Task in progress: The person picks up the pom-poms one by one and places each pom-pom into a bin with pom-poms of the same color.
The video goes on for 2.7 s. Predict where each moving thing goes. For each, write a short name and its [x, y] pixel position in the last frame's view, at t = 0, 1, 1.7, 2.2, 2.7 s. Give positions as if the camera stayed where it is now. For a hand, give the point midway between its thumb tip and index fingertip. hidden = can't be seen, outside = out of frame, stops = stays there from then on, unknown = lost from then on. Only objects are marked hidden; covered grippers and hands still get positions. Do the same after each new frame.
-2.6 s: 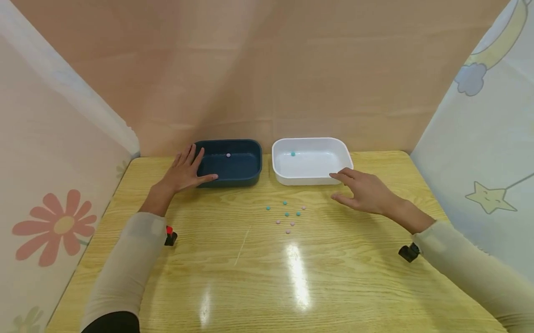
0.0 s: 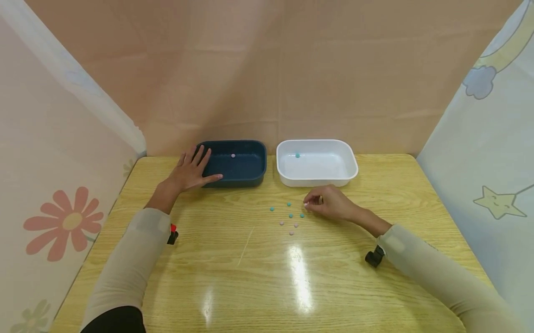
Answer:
small pink pom-pom: [305, 204] [293, 187] [282, 174] [276, 162] [268, 155]
right hand: [310, 208] [298, 190] [286, 176] [279, 164] [271, 155]

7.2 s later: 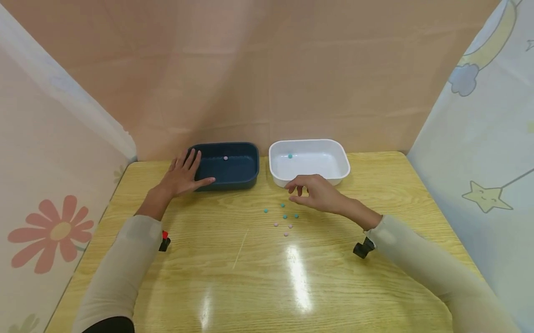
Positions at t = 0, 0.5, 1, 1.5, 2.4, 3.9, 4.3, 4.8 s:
small pink pom-pom: [290, 226] [290, 226] [290, 226] [290, 226] [290, 226] [285, 200] [282, 192] [275, 180]
right hand: [291, 197] [296, 214] [295, 224] [294, 228] [293, 230] [289, 203] [285, 195] [278, 183]

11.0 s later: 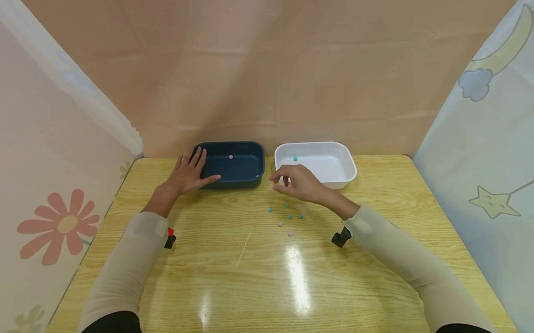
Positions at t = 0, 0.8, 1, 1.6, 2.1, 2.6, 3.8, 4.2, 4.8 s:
small pink pom-pom: [280, 224] [280, 224] [280, 224] [280, 224] [280, 224] [280, 223] [278, 217] [276, 210] [272, 200]
right hand: [276, 186] [281, 209] [282, 214] [282, 224] [283, 226] [282, 227] [280, 219] [279, 213] [276, 203]

